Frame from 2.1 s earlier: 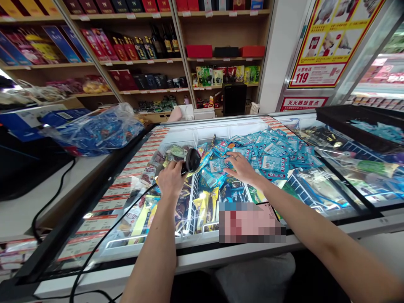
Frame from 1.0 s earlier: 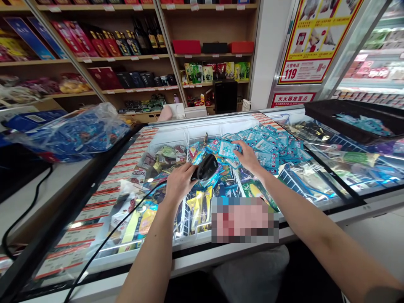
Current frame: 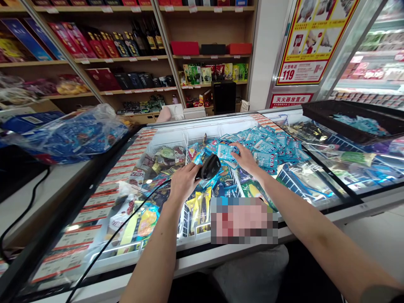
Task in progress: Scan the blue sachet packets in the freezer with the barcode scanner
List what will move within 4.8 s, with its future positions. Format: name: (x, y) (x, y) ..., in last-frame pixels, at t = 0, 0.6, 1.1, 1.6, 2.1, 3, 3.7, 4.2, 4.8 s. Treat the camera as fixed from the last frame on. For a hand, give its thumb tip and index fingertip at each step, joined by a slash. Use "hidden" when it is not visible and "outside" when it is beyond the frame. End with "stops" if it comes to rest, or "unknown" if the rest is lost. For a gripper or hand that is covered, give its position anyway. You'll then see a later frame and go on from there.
black corded barcode scanner: (208, 167) (209, 168) (209, 166) (210, 161) (211, 150) (211, 150) (211, 150) (211, 150) (203, 154)
blue sachet packet: (226, 152) (227, 153) (229, 149) (237, 145) (237, 145) hidden hidden hidden hidden
left hand: (201, 177)/(202, 168) (201, 177)/(202, 168) (202, 176)/(203, 167) (204, 172)/(204, 161) (206, 158)/(199, 140) (217, 170)/(207, 146) (190, 150)/(212, 185) (199, 144)/(218, 171) (204, 172)/(196, 168)
right hand: (234, 153)/(230, 146) (233, 152)/(230, 146) (235, 151)/(233, 143) (240, 147)/(241, 142) (239, 142)/(244, 129) (240, 165)/(241, 138) (278, 138)/(272, 179) (260, 138)/(256, 168) (236, 160)/(232, 182)

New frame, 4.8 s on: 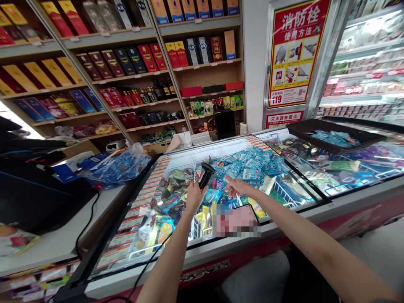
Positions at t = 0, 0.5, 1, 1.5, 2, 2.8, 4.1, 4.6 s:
black corded barcode scanner: (206, 173) (261, 146) (245, 160) (276, 152) (228, 163) (226, 159) (225, 172) (225, 166)
blue sachet packet: hidden hidden hidden (217, 170) (212, 169) (211, 168) (210, 163) (209, 163)
left hand: (208, 186)/(202, 184) (235, 184)/(234, 176) (214, 171)/(210, 168) (216, 169)/(210, 168) (211, 169)/(206, 166) (207, 168)/(205, 169) (208, 168)/(205, 166) (208, 169)/(204, 165)
right hand: (226, 175)/(227, 191) (258, 159)/(259, 159) (254, 168)/(256, 172) (278, 163)/(282, 166) (235, 171)/(233, 165) (231, 169)/(230, 162) (230, 178)/(229, 173) (229, 173)/(229, 165)

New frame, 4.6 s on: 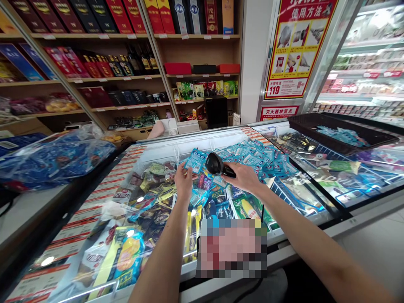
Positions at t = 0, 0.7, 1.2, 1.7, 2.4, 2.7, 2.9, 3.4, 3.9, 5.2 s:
black corded barcode scanner: (217, 166) (225, 164) (228, 165) (228, 166) (225, 178) (224, 178) (224, 179) (224, 179) (224, 179) (223, 176)
blue sachet packet: (196, 160) (181, 164) (181, 171) (183, 178) stops
left hand: (192, 168)/(188, 163) (175, 171)/(172, 167) (181, 170)/(172, 162) (221, 180)/(214, 178) (203, 175)/(200, 170) (203, 174)/(200, 170) (203, 174)/(199, 170) (203, 174)/(200, 170) (202, 174)/(199, 170) (199, 174)/(196, 171)
right hand: (224, 177)/(223, 165) (238, 171)/(232, 160) (238, 172)/(235, 161) (240, 173)/(237, 162) (236, 182)/(232, 175) (235, 182)/(232, 175) (235, 183)/(232, 176) (235, 183)/(231, 176) (235, 183)/(231, 176) (233, 182)/(230, 172)

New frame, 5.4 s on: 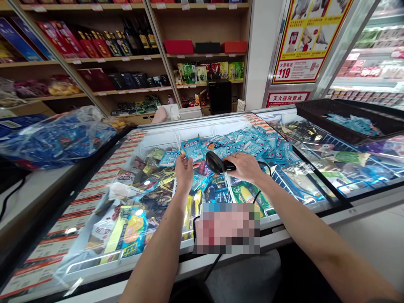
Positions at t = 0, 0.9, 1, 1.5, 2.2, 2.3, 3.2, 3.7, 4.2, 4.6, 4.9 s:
black corded barcode scanner: (217, 163) (213, 163) (213, 162) (221, 155) (228, 148) (230, 146) (232, 145) (230, 147) (223, 156) (220, 160) (219, 161)
blue sachet packet: (193, 150) (192, 150) (192, 149) (172, 159) (167, 162) stops
blue sachet packet: hidden hidden hidden hidden hidden hidden (205, 149) (199, 156) (193, 152) stops
left hand: (193, 158)/(189, 156) (193, 159)/(189, 156) (193, 158)/(189, 155) (169, 162)/(163, 158) (194, 165)/(195, 157) (201, 166)/(202, 157) (220, 159)/(216, 149) (196, 154)/(191, 153) (192, 155)/(186, 155) stops
right hand: (226, 171)/(226, 161) (222, 172)/(221, 160) (222, 171)/(221, 159) (230, 164)/(229, 152) (235, 157)/(236, 146) (236, 156)/(237, 145) (237, 155)/(240, 143) (237, 157)/(238, 145) (234, 161)/(232, 151) (231, 166)/(226, 156) (229, 166)/(226, 156)

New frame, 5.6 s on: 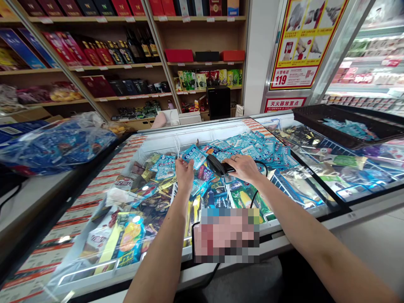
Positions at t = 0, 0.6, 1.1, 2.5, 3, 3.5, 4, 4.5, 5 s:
black corded barcode scanner: (218, 166) (218, 166) (217, 168) (221, 163) (224, 157) (229, 152) stops
blue sachet packet: (194, 157) (194, 157) (193, 157) (168, 162) (165, 166) stops
left hand: (193, 160)/(186, 160) (194, 160)/(187, 160) (192, 160)/(185, 160) (175, 163)/(161, 157) (185, 168)/(188, 166) (214, 170)/(215, 160) (211, 168)/(209, 167) (210, 169)/(203, 155) (200, 163)/(194, 155)
right hand: (228, 172)/(225, 162) (229, 172)/(224, 161) (229, 173)/(223, 162) (231, 170)/(228, 159) (235, 166)/(232, 153) (237, 161)/(238, 150) stops

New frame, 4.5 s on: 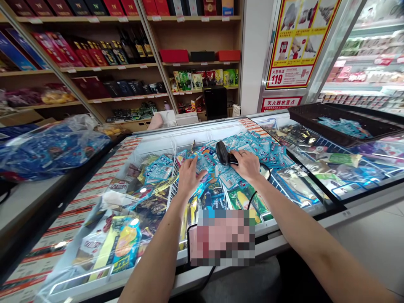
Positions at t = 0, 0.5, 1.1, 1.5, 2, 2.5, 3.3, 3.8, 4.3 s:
black corded barcode scanner: (224, 154) (223, 155) (222, 157) (216, 160) (212, 169) (213, 170) (212, 170) (212, 170) (214, 167)
blue sachet packet: (198, 162) (194, 162) (188, 158) (188, 158) (188, 158) (188, 158) (188, 158) (181, 158) (163, 165)
left hand: (206, 171)/(199, 157) (196, 165)/(189, 157) (187, 162)/(181, 160) (188, 163)/(184, 162) (188, 164)/(184, 163) (189, 164)/(184, 163) (189, 164)/(185, 163) (182, 162)/(177, 161) (171, 167)/(157, 159)
right hand: (232, 163)/(232, 152) (233, 163)/(231, 152) (231, 165)/(229, 153) (226, 168)/(224, 156) (224, 175)/(220, 164) (224, 176)/(219, 165) (224, 176)/(219, 165) (224, 176)/(219, 165) (225, 174)/(221, 162)

